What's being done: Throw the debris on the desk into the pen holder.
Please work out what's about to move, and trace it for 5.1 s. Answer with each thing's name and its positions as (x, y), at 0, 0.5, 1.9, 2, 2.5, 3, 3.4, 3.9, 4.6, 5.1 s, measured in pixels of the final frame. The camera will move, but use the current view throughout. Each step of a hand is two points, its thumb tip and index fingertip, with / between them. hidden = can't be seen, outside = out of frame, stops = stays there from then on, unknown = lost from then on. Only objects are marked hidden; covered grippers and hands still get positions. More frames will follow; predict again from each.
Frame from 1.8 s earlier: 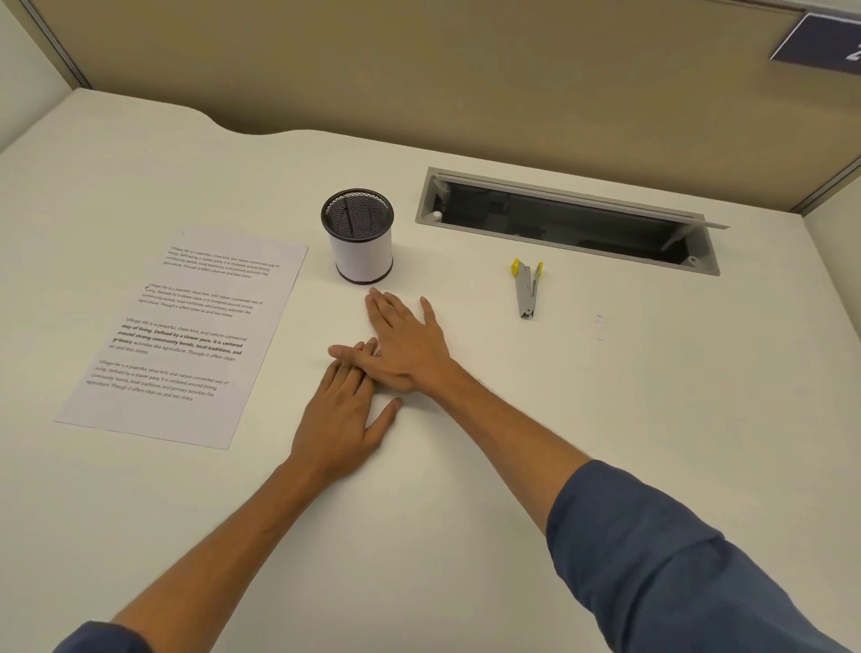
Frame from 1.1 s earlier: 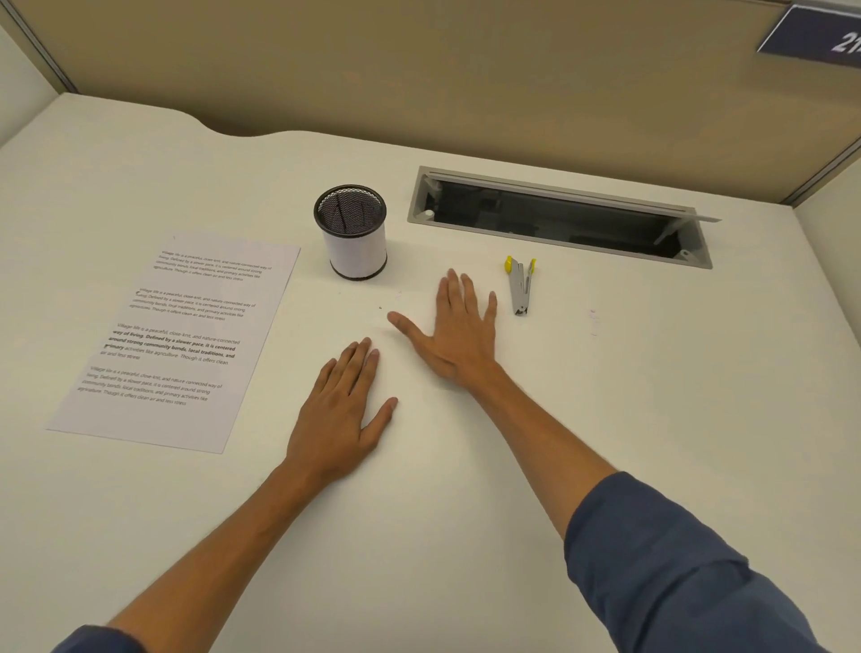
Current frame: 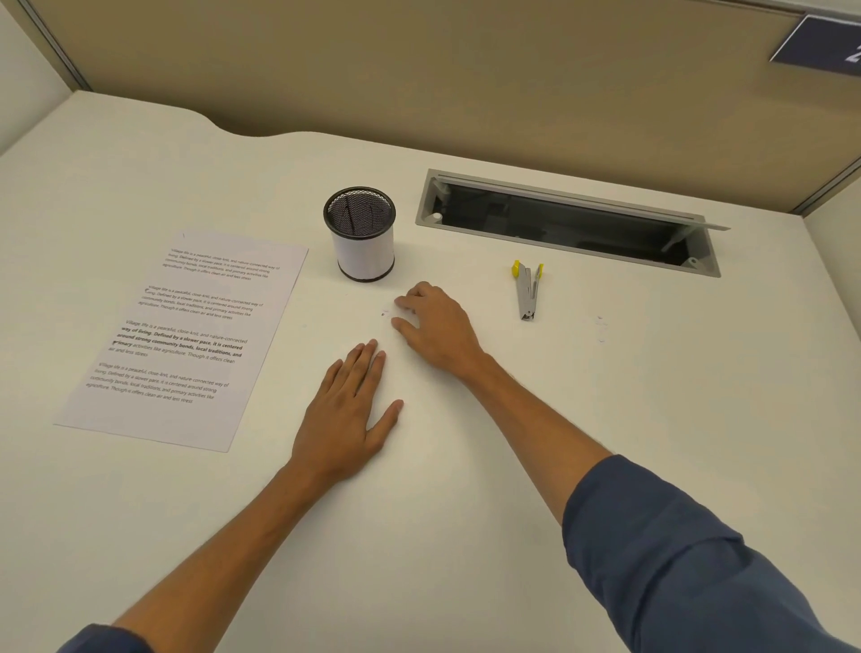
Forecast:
right hand: (397, 316)/(397, 298) (392, 309)/(387, 311) (376, 204)/(358, 189) (372, 228)/(359, 212) (372, 309)/(349, 287) (398, 311)/(385, 305) (388, 316)/(384, 311) (392, 317)/(391, 320) (369, 214)/(354, 203) (403, 315)/(399, 312)

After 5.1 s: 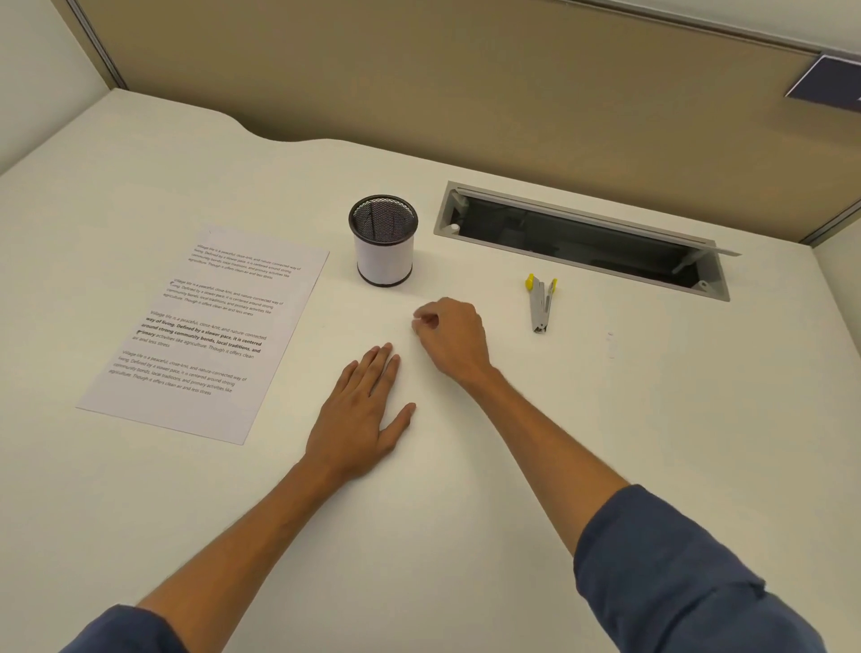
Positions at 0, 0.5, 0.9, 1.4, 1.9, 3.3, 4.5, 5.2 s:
left hand: (408, 401)/(393, 353) (407, 401)/(392, 354) (409, 401)/(392, 352) (409, 402)/(391, 353) (410, 401)/(393, 351) (409, 402)/(393, 353) (447, 398)/(437, 351) (447, 398)/(438, 352)
right hand: (419, 321)/(416, 317) (411, 323)/(406, 329) (406, 321)/(401, 330) (407, 325)/(400, 318) (405, 324)/(397, 320) (533, 303)/(534, 284) (525, 377)/(544, 338) (588, 441)/(595, 386)

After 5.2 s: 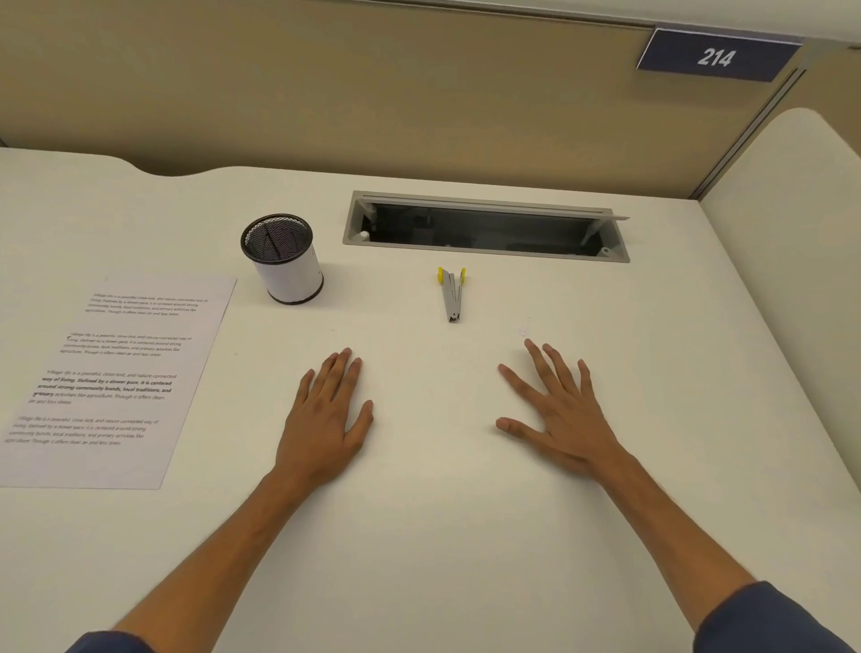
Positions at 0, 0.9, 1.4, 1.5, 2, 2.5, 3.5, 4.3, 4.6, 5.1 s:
right hand: (504, 417)/(507, 364) (535, 325)/(530, 320) (540, 321)/(529, 314) (538, 331)/(526, 323) (522, 333)/(513, 335) (524, 333)/(515, 330) (286, 223)/(266, 224) (439, 343)/(453, 317) (480, 372)/(499, 330) (513, 358)/(531, 312)

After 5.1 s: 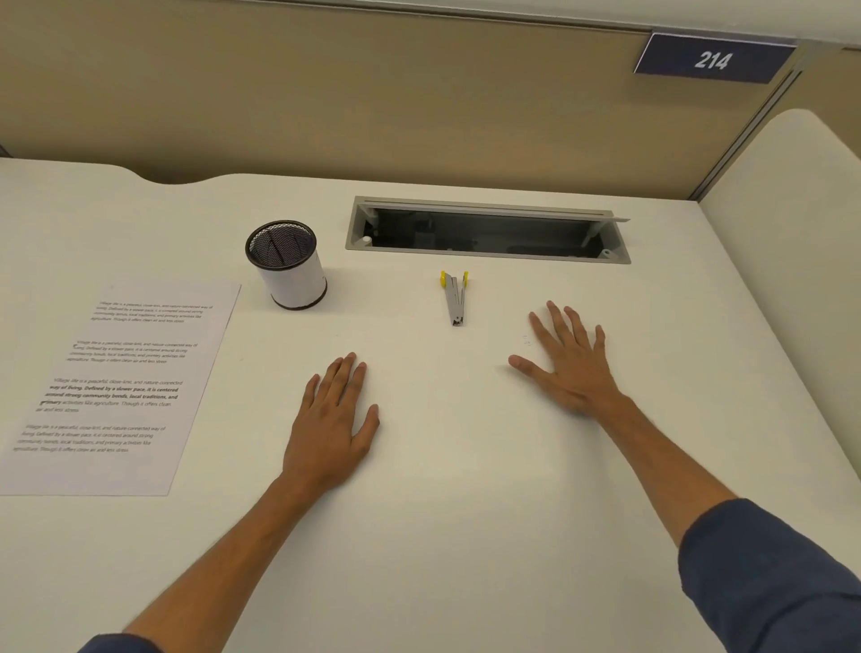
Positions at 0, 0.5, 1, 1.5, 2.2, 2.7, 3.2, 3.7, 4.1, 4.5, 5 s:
tiny white paper scrap: (527, 338) (527, 338) (527, 338) (517, 339) (490, 282) (283, 237) hidden hidden hidden hidden hidden
right hand: (517, 361)/(534, 314) (533, 348)/(532, 339) (522, 342)/(519, 330) (525, 340)/(519, 340) (484, 272)/(479, 272) (287, 236)/(286, 236) (284, 230)/(292, 239) (421, 317)/(433, 301) (494, 367)/(529, 338) (504, 354)/(518, 330) (513, 335)/(509, 326)

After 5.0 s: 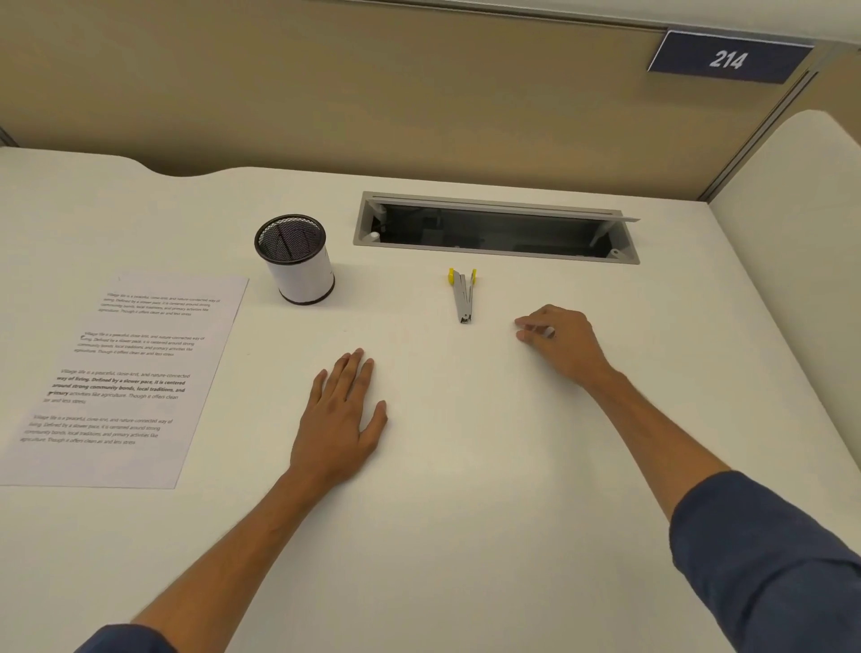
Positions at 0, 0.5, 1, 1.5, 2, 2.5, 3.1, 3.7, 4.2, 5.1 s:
right hand: (521, 333)/(517, 324) (522, 329)/(517, 331) (531, 320)/(524, 324) (396, 218)/(391, 224) (291, 218)/(279, 223) (308, 231)/(301, 219) (529, 335)/(528, 329) (529, 320)/(528, 322) (433, 264)/(433, 275) (340, 264)/(337, 262)

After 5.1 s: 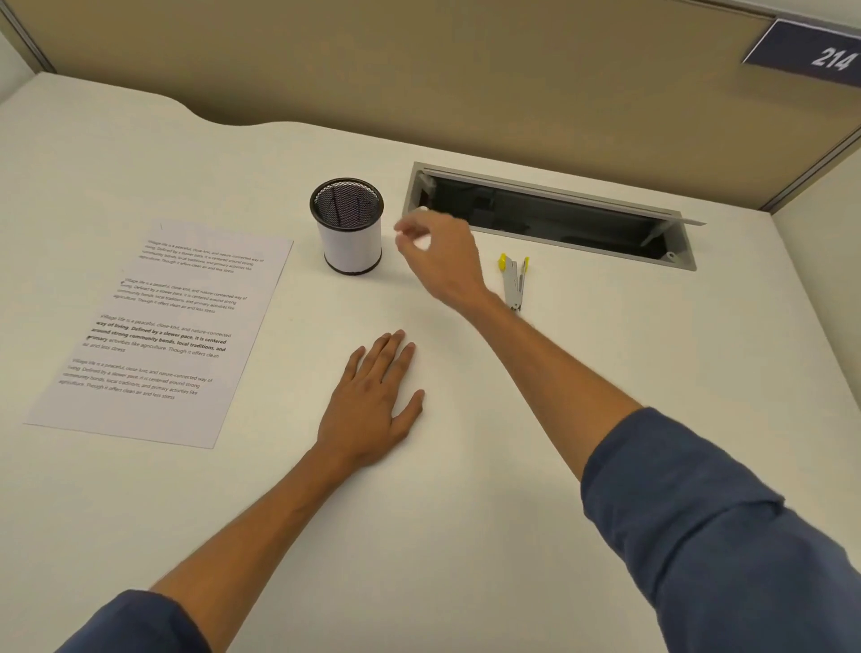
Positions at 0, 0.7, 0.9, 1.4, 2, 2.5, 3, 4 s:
right hand: (400, 237)/(395, 234) (396, 298)/(394, 296) (396, 290)/(389, 286) (387, 249)/(389, 256) (320, 239)/(315, 236) (300, 314)/(302, 318) (294, 304)/(289, 319) (370, 198)/(364, 198)

